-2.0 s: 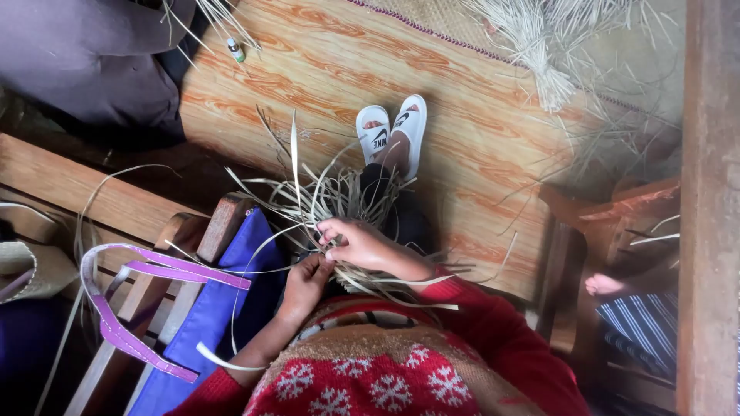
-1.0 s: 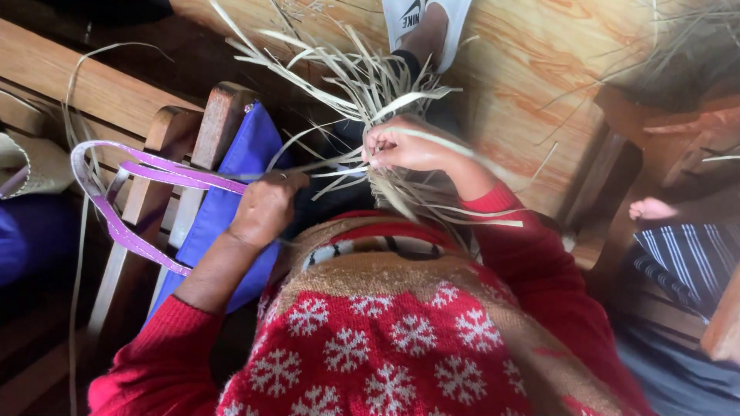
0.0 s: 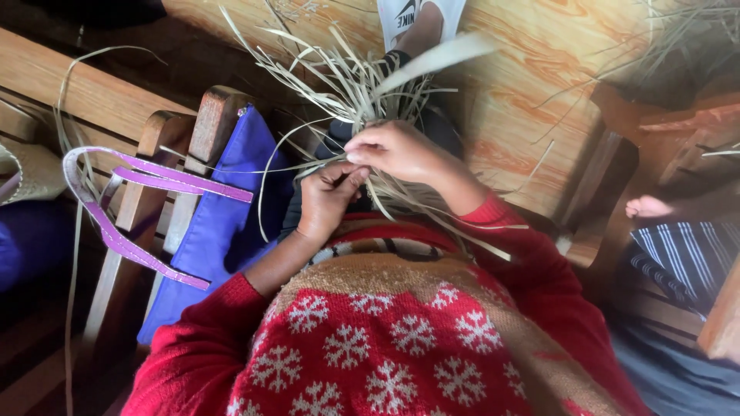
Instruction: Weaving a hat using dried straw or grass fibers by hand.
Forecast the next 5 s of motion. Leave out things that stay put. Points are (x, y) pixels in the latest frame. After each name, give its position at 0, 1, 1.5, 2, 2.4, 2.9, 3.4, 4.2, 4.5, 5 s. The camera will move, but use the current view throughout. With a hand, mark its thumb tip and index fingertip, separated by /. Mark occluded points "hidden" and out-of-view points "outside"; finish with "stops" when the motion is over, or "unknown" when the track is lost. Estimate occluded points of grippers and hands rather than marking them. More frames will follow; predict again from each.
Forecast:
partly woven straw hat with loose strands: (377, 133) (393, 136) (401, 140) (394, 152) (392, 118) (390, 144) (405, 154) (407, 157) (404, 173) (407, 178)
left hand: (366, 171)/(365, 171) (373, 153)/(369, 168) (395, 144)/(385, 166) (392, 134)/(378, 160) (384, 156)/(394, 141) (370, 155)/(373, 165) (391, 180)/(390, 188) (391, 173)/(399, 187) (398, 194)/(401, 197) (402, 197)/(403, 196)
right hand: (352, 155)/(348, 154) (377, 209)/(372, 212) (409, 210)/(424, 229) (398, 193)/(414, 155) (407, 156)/(413, 124) (378, 193)/(397, 181) (374, 203)/(386, 193) (393, 196)/(398, 190) (383, 221)/(395, 211) (384, 223)/(391, 220)

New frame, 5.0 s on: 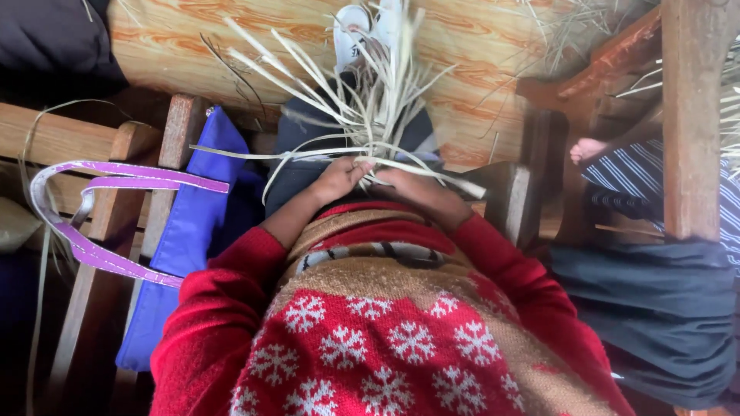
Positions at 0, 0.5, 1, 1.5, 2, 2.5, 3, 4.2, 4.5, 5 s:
partly woven straw hat with loose strands: (372, 141) (360, 145) (360, 137) (357, 128) (353, 135) (355, 134) (358, 139) (362, 135) (366, 134) (366, 129)
left hand: (372, 163)/(373, 169) (359, 170)/(353, 168) (365, 165)/(356, 162) (354, 159)/(359, 151) (322, 135)/(324, 126) (317, 216)/(304, 229) (336, 177)/(351, 169) (353, 174)/(353, 182) (361, 167)/(360, 176) (366, 164)/(359, 176)
right hand: (360, 179)/(366, 181) (401, 178)/(401, 180) (370, 163)/(362, 156) (361, 159)/(361, 153) (315, 226)/(308, 220) (359, 157)/(355, 152) (359, 163)/(355, 160) (368, 162)/(369, 159) (366, 167)/(372, 164) (365, 152)/(371, 140)

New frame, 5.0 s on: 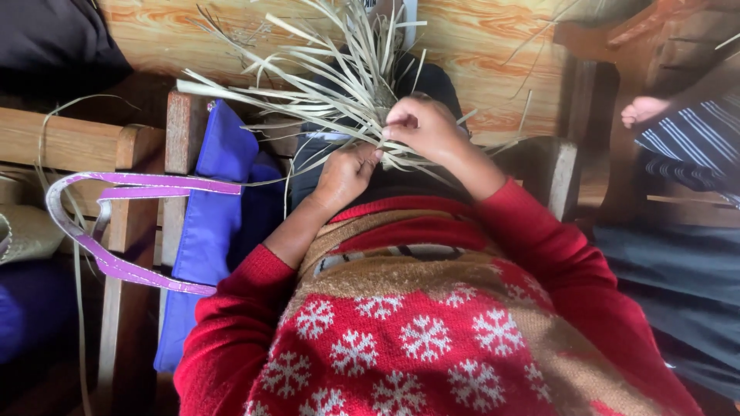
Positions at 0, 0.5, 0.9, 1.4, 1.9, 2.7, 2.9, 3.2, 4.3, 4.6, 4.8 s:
left hand: (382, 150)/(374, 163) (378, 155)/(379, 162) (378, 150)/(383, 146) (381, 150)/(379, 154) (377, 149)/(371, 159) (375, 147)/(378, 143) (374, 145)/(377, 145) (377, 145)/(374, 149) (374, 145)/(375, 153) (376, 145)/(382, 149) (370, 141)/(377, 144)
right hand: (380, 136)/(386, 121) (402, 164)/(408, 169) (400, 153)/(401, 153) (377, 136)/(376, 138) (360, 129)/(365, 124) (383, 157)/(387, 149) (383, 148)/(389, 143) (387, 151)/(386, 144) (378, 139)/(376, 131) (379, 149)/(389, 142) (380, 146)/(396, 140)

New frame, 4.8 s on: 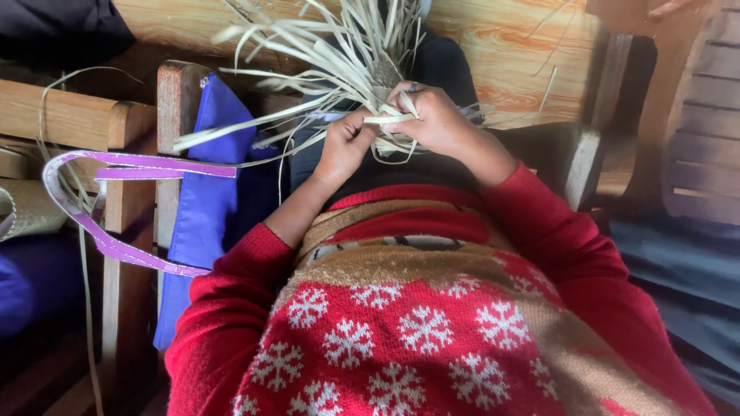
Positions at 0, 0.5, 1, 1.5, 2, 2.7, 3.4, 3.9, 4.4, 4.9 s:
partly woven straw hat with loose strands: (385, 81) (391, 88) (390, 87) (391, 85) (384, 95) (380, 90) (373, 85) (369, 85) (375, 85) (378, 85)
left hand: (375, 125)/(383, 128) (391, 137)/(387, 140) (390, 130)/(388, 133) (386, 132)/(381, 139) (382, 115)/(365, 139) (335, 95)/(359, 114) (358, 129)/(361, 143) (359, 136)/(358, 142) (362, 140)/(359, 151) (343, 139)/(360, 136)
right hand: (386, 130)/(403, 124) (376, 120)/(386, 120) (376, 119)/(376, 114) (374, 123)/(381, 116) (536, 86)/(444, 149) (426, 146)/(421, 141) (383, 106)/(375, 104) (357, 116)/(332, 97) (370, 121)/(347, 107) (374, 116)/(357, 103)

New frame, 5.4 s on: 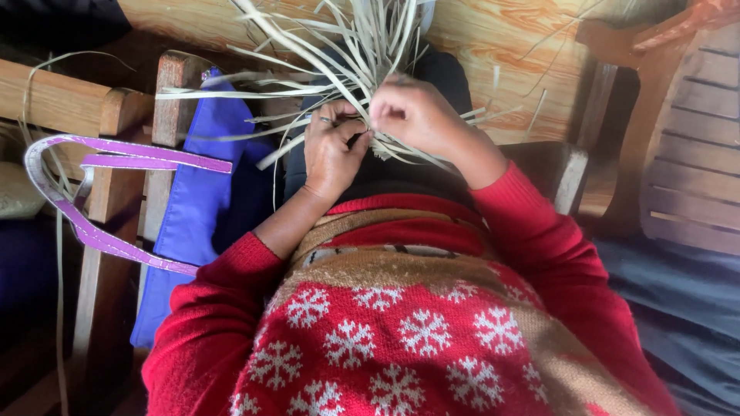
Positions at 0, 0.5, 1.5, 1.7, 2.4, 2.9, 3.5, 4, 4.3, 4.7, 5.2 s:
left hand: (371, 134)/(366, 129) (371, 141)/(365, 138) (353, 136)/(349, 123) (366, 144)/(362, 131) (377, 117)/(370, 120) (368, 113)/(359, 120) (375, 109)/(366, 92) (343, 130)/(345, 140) (354, 197)/(382, 171) (364, 125)/(349, 125) (369, 136)/(373, 141)
right hand: (371, 121)/(378, 124) (371, 134)/(372, 133) (497, 57)/outside (416, 81)/(409, 79) (383, 109)/(377, 108) (372, 111)/(361, 108) (377, 115)/(381, 108) (334, 177)/(320, 182) (390, 116)/(384, 111) (387, 125)/(385, 121) (384, 152)/(384, 152)

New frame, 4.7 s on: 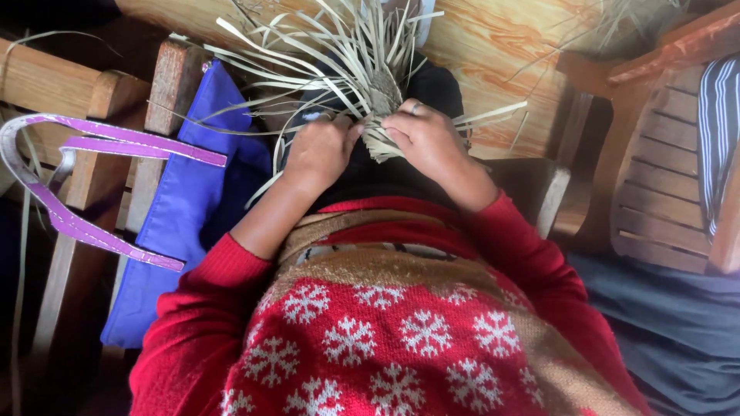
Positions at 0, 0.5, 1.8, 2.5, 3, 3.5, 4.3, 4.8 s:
left hand: (363, 131)/(347, 129) (368, 142)/(371, 146) (380, 156)/(370, 161) (373, 141)/(375, 148) (373, 140)/(367, 143) (368, 136)/(362, 148) (361, 130)/(364, 139) (357, 129)/(364, 136)
right hand: (386, 132)/(384, 128) (382, 158)/(381, 158) (368, 144)/(372, 140) (387, 156)/(393, 156) (368, 128)/(364, 129) (361, 121)/(361, 115) (376, 149)/(381, 139) (374, 139)/(379, 140)

